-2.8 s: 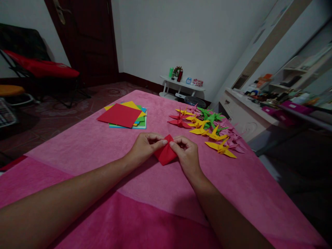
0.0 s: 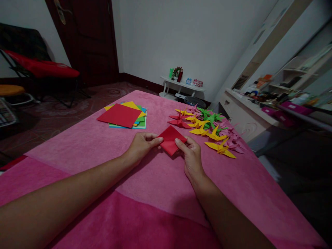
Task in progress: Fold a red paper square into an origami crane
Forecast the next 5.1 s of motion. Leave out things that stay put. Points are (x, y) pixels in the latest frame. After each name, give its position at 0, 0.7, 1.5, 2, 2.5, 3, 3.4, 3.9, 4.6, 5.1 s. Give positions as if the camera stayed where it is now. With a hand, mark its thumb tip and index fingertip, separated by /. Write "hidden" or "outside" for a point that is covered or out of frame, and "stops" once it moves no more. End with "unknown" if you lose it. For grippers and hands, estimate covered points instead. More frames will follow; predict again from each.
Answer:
small folded red paper square: (171, 140) (174, 139) (173, 141) (168, 140) (173, 142) (167, 129) (167, 130) (169, 130) (168, 133) (167, 135)
left hand: (166, 139)/(163, 145) (165, 141)/(163, 133) (168, 143)/(167, 134) (156, 131)/(157, 139) (166, 144)/(161, 151) (168, 142)/(165, 148) (172, 145)/(166, 151) (169, 143)/(162, 148) (165, 138)/(161, 147) (172, 144)/(167, 153)
right hand: (177, 140)/(177, 141) (179, 139)/(178, 140) (177, 139)/(178, 144) (173, 142)/(173, 146) (181, 138)/(181, 141) (170, 140)/(173, 139) (168, 141)/(169, 147) (168, 142)/(168, 147) (166, 144)/(167, 149) (166, 146)/(167, 152)

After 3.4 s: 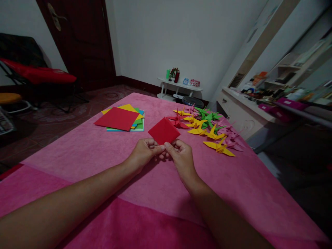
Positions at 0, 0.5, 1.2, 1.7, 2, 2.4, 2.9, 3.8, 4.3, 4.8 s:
small folded red paper square: (164, 131) (166, 131) (166, 134) (164, 136) (164, 135) (165, 137) (163, 139) (166, 135) (174, 150) (168, 148)
left hand: (170, 147)/(165, 152) (166, 145)/(160, 149) (163, 140)/(159, 149) (169, 145)/(165, 154) (167, 143)/(162, 153) (168, 145)/(165, 155) (168, 150)/(162, 157) (160, 138)/(152, 148) (162, 149)/(156, 155) (158, 138)/(158, 142)
right hand: (165, 142)/(167, 149) (165, 143)/(166, 148) (164, 146)/(165, 151) (163, 148)/(165, 153) (166, 144)/(164, 152) (168, 144)/(169, 151) (176, 140)/(175, 149) (173, 141)/(175, 150) (184, 129)/(183, 128) (173, 146)/(172, 138)

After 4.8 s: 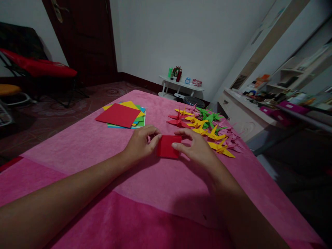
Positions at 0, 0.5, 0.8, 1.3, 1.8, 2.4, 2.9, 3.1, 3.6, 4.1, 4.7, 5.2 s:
small folded red paper square: (170, 147) (171, 152) (165, 139) (171, 141) (170, 151) (165, 142) (176, 161) (179, 163) (177, 162) (176, 161) (180, 163) (179, 164)
left hand: (159, 136)/(160, 140) (162, 139)/(161, 144) (154, 135)/(150, 138) (164, 130)/(162, 135) (166, 143)/(156, 152) (162, 140)/(158, 140) (163, 168)/(173, 167) (163, 179)/(175, 176) (161, 175)/(172, 174) (162, 174)/(171, 173) (164, 173)/(171, 172) (166, 177)/(175, 176)
right hand: (175, 145)/(174, 137) (178, 140)/(178, 145) (175, 142)/(177, 127) (173, 138)/(173, 140) (178, 136)/(179, 145) (168, 150)/(161, 145) (186, 166)/(176, 170) (190, 172)/(181, 173) (185, 164)/(187, 168) (183, 163)/(186, 168) (192, 172)/(188, 167) (188, 177)/(185, 170)

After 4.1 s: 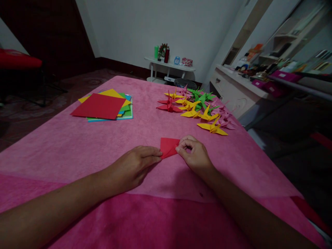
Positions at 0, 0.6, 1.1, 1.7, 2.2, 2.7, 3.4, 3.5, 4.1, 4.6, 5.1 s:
small folded red paper square: (169, 147) (173, 149) (172, 149) (172, 149) (172, 149) (172, 149) (171, 149) (171, 149) (172, 148) (167, 132) (166, 130)
left hand: (154, 163)/(165, 160) (157, 161)/(165, 159) (159, 164)/(168, 162) (159, 165)/(169, 161) (158, 163)/(170, 157) (158, 164)/(168, 159) (161, 166)/(168, 160) (161, 165)/(168, 161) (160, 166)/(166, 161) (165, 151)/(165, 144) (164, 151)/(166, 145)
right hand: (177, 147)/(180, 153) (186, 155)/(182, 151) (182, 161)/(179, 155) (181, 160)/(177, 154) (181, 156)/(178, 150) (178, 149)/(180, 152) (178, 148)/(180, 152) (178, 148)/(180, 153) (174, 149)/(179, 148) (170, 129)/(174, 123) (167, 150)/(164, 137)

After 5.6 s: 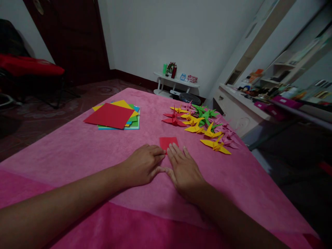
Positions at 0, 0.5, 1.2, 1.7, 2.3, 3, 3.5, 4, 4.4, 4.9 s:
small folded red paper square: (169, 145) (170, 145) (155, 140) (153, 157) (157, 155) stops
left hand: (167, 169)/(167, 161) (164, 162)/(166, 162) (151, 131)/(150, 132) (164, 146)/(163, 142) (154, 152)/(157, 155) (163, 167)/(157, 161) (159, 160)/(156, 161) (158, 159)/(154, 161) (155, 157)/(151, 162) (154, 158)/(150, 162)
right hand: (165, 166)/(168, 149) (169, 143)/(170, 132) (154, 144)/(154, 140) (160, 148)/(164, 145) (166, 153)/(164, 150) (171, 152)/(166, 150) (172, 152)/(167, 149) (172, 153)/(167, 150) (169, 152)/(167, 150) (167, 151)/(167, 151)

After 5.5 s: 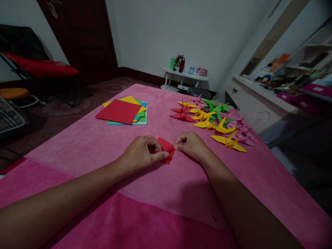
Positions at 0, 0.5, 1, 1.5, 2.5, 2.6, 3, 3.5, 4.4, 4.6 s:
left hand: (168, 153)/(161, 157) (159, 152)/(157, 155) (161, 151)/(160, 148) (161, 149)/(158, 151) (156, 146)/(155, 142) (155, 144)/(154, 141) (157, 146)/(155, 143) (156, 146)/(157, 147) (160, 150)/(159, 149) (159, 150)/(159, 150)
right hand: (176, 147)/(175, 147) (176, 148)/(176, 147) (176, 147)/(175, 147) (176, 147)/(175, 147) (176, 147)/(164, 149) (176, 147)/(165, 149) (176, 147)/(165, 151) (177, 148)/(164, 151) (177, 147)/(174, 146) (175, 147)/(174, 147)

